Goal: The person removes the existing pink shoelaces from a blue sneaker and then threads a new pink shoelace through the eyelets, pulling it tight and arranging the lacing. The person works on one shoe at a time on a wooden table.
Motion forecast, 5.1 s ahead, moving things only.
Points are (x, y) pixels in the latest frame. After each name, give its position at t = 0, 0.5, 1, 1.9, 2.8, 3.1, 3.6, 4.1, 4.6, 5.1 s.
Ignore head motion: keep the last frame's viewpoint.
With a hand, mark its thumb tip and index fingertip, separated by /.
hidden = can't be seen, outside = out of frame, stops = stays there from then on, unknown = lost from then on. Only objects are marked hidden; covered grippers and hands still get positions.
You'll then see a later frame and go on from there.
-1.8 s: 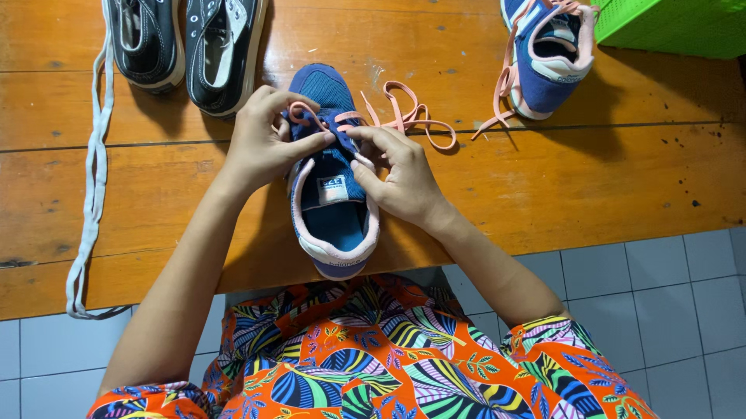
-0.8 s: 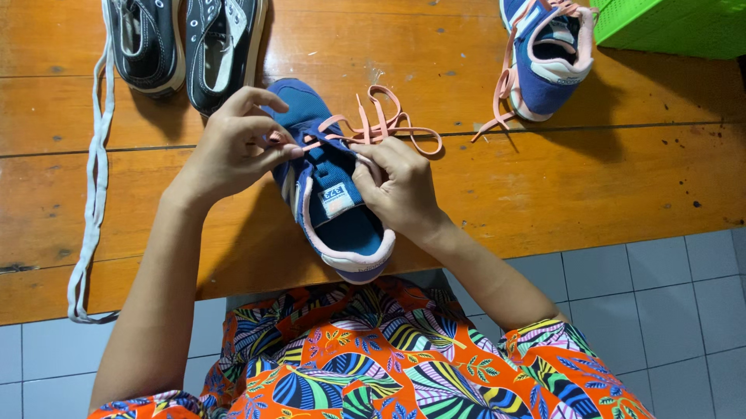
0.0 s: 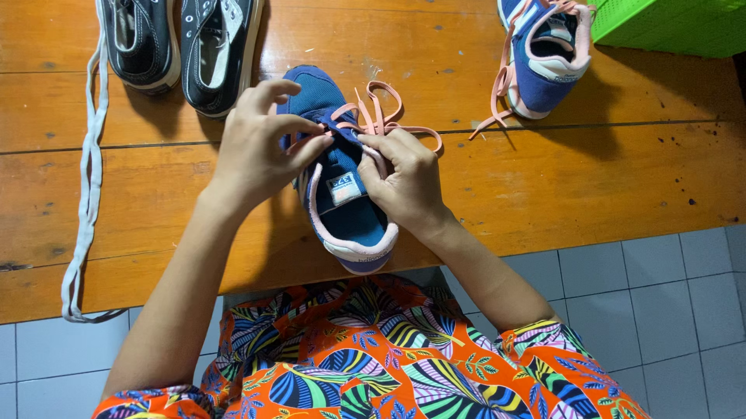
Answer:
pink shoelace: (375, 122) (375, 121) (370, 122) (370, 122) (343, 125) (336, 128) (352, 122) (352, 120) (326, 130) (351, 120)
left hand: (327, 146)/(313, 138) (329, 136)/(323, 133) (290, 141)/(286, 137) (328, 139)/(321, 129) (262, 152)/(249, 152) (245, 154)/(235, 160) (328, 135)/(319, 124) (315, 135)/(303, 133) (259, 145)/(250, 146) (333, 133)/(326, 124)

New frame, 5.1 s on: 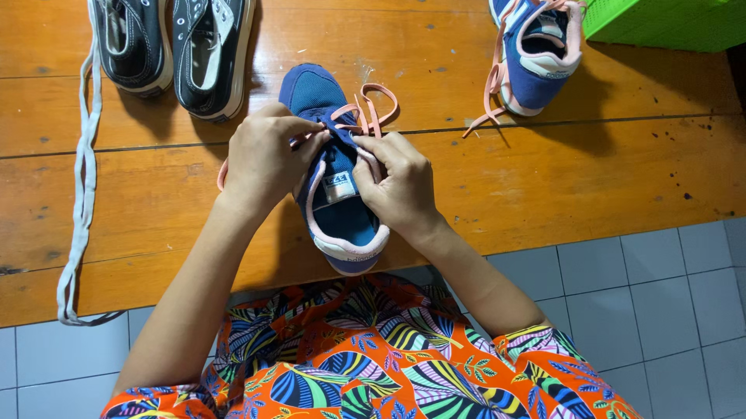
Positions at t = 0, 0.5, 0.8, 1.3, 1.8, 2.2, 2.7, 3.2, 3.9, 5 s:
pink shoelace: (345, 121) (337, 127) (326, 132) (326, 129) (340, 120) (304, 133) (288, 126) (287, 128) (284, 131) (397, 112)
left hand: (327, 135)/(321, 125) (303, 141)/(295, 137) (271, 154)/(260, 155) (273, 152)/(264, 143) (321, 136)/(314, 130) (269, 147)/(261, 149) (217, 123)/(198, 111) (311, 146)/(301, 133) (311, 151)/(306, 141) (310, 148)/(307, 145)
right hand: (363, 159)/(358, 138) (362, 158)/(357, 139) (363, 159)/(359, 139) (360, 160)/(355, 140) (359, 161)/(355, 139) (361, 160)/(356, 137) (347, 163)/(350, 144) (341, 118)/(331, 98) (340, 126)/(326, 116) (453, 102)/(446, 98)

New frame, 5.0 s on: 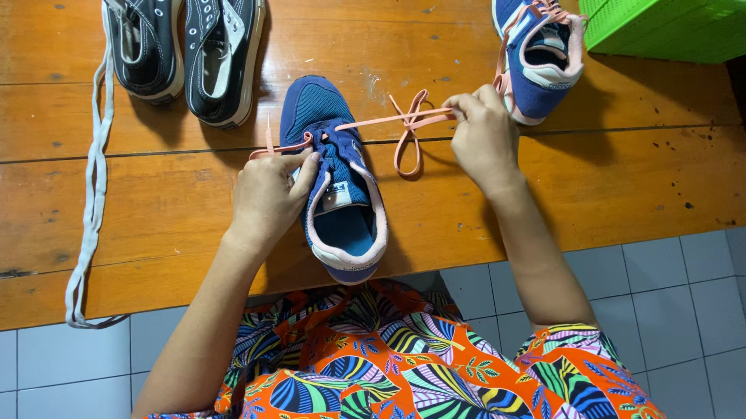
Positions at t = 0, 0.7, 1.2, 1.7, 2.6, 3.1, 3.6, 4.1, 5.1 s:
pink shoelace: (402, 120) (418, 112) (386, 123) (410, 126) (426, 119) (399, 134) (397, 134) (435, 128) (446, 134)
right hand: (457, 110)/(449, 106) (340, 133)/(344, 124) (380, 122)/(374, 116) (459, 108)/(453, 105) (337, 131)/(340, 125) (395, 107)/(396, 107) (369, 137)/(366, 101) (341, 131)/(349, 128) (365, 135)/(358, 110)

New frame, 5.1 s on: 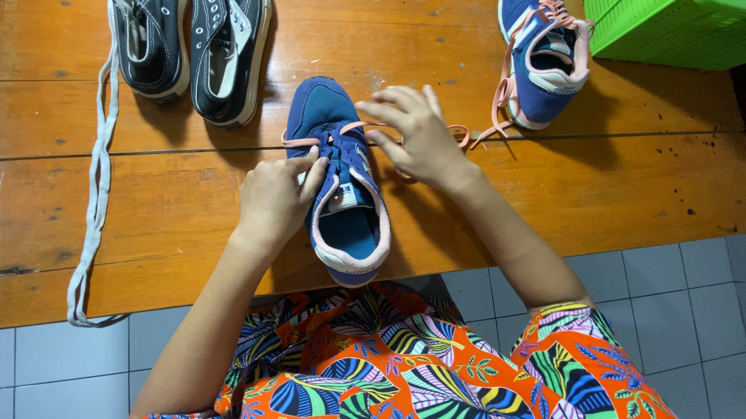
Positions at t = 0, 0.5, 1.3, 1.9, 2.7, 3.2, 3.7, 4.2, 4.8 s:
pink shoelace: (449, 134) (440, 133) (410, 136) (439, 128) (424, 135) (426, 151) (424, 143) (456, 118) (426, 100)
left hand: (326, 160)/(317, 155) (326, 160)/(316, 153) (324, 161)/(316, 153) (323, 160)/(314, 155) (320, 155)/(310, 146) (329, 136)/(302, 108) (440, 28)/(442, 45) outside outside
right hand: (368, 135)/(361, 109) (354, 133)/(346, 130) (420, 130)/(397, 114) (346, 133)/(337, 129) (461, 127)/(454, 118) (433, 132)/(417, 100) (433, 108)/(423, 72) (514, 202)/(484, 166) (447, 130)/(425, 110)

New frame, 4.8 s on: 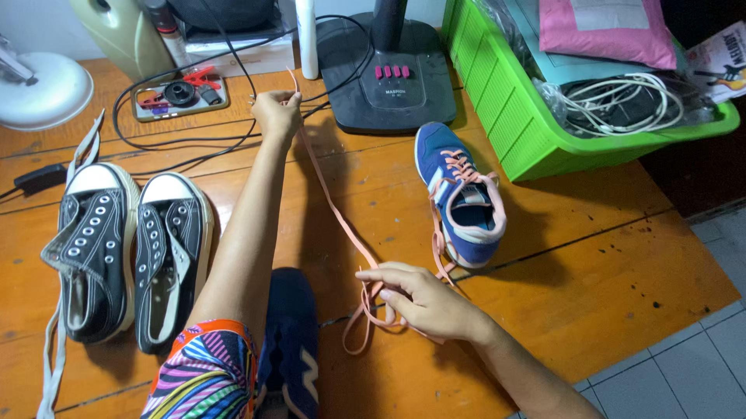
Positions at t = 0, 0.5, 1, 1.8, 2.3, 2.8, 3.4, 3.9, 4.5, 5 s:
blue sneaker with pink lining: (286, 361) (286, 361) (286, 361) (286, 361) (286, 361) (286, 361) (260, 373) (303, 368) (539, 257) (577, 243)
pink shoelace: (364, 254) (364, 234) (365, 248) (400, 308) (390, 283) (390, 292) (329, 261) stops
blue sneaker with pink laces: (462, 194) (462, 194) (462, 194) (462, 194) (462, 194) (462, 194) (462, 194) (462, 194) (462, 194) (460, 174)
left hand: (302, 86)/(296, 89) (341, 160)/(336, 161) (363, 227)/(359, 186) (357, 225)/(351, 187) (399, 331)/(410, 295) (381, 346)/(400, 296) (295, 353)/(284, 304) (259, 332)/(282, 306) (456, 278)/(469, 217) (507, 236)/(491, 198)
right hand: (385, 294)/(360, 278) (372, 265)/(354, 244) (367, 282)/(351, 251) outside (431, 402)/(407, 363) (423, 413)/(417, 378) outside outside (608, 347)/(579, 282) (633, 329)/(617, 280)

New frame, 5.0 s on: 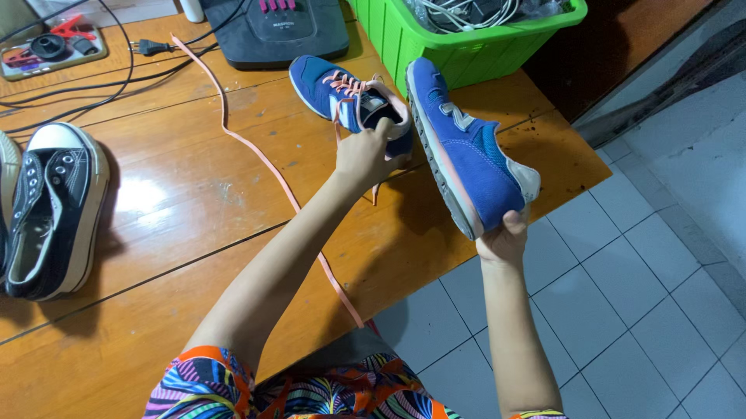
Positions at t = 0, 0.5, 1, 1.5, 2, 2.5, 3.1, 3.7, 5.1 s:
blue sneaker with pink lining: (469, 151) (452, 143) (331, 135) (316, 147) stops
blue sneaker with pink laces: (354, 105) (346, 131) (185, 215) (159, 272) (159, 284) (160, 294) (187, 278) (142, 293) (150, 292)
pink shoelace: (346, 87) (336, 102) (176, 181) (155, 233) (164, 250) (161, 262) (190, 245) (156, 262) (174, 258)
left hand: (409, 158)/(389, 124) (361, 187)/(346, 151) (222, 293)/(191, 270) (199, 334)/(166, 313) (204, 362)/(182, 338) (133, 316)/(135, 296) (62, 341)/(88, 342) (168, 296)/(140, 261) (142, 292)/(109, 267)
right hand: (510, 213)/(502, 177) (469, 206)/(478, 168) (357, 198)/(371, 177) (330, 185)/(342, 143) (207, 298)/(195, 225) (232, 282)/(202, 245) (242, 268)/(232, 247) (184, 301)/(162, 247) (204, 235)/(200, 237)

